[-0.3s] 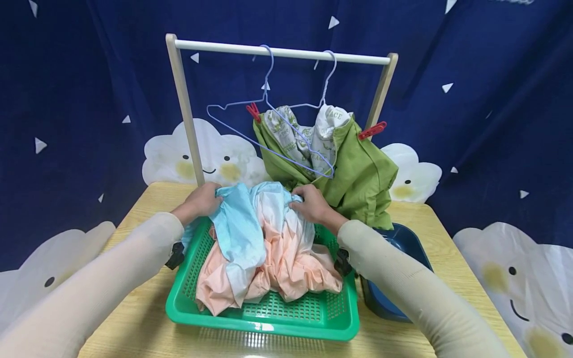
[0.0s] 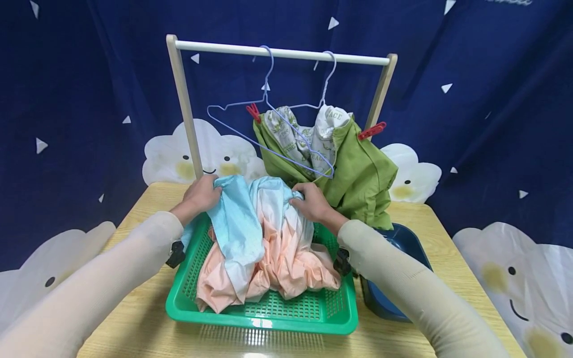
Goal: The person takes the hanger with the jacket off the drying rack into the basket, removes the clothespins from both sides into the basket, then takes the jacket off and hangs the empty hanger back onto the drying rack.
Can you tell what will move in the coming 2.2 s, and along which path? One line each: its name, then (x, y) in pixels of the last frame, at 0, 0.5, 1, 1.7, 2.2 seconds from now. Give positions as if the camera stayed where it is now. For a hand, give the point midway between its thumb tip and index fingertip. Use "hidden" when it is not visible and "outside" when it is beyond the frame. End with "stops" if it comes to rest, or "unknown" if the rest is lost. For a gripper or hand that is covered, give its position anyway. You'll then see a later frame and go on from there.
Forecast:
peach and light blue jacket: (261, 239) (261, 230) (261, 221) (263, 220) (264, 235)
left hand: (223, 183) (224, 171) (223, 159) (232, 161) (245, 180)
right hand: (291, 198) (294, 184) (290, 176) (291, 187) (296, 206)

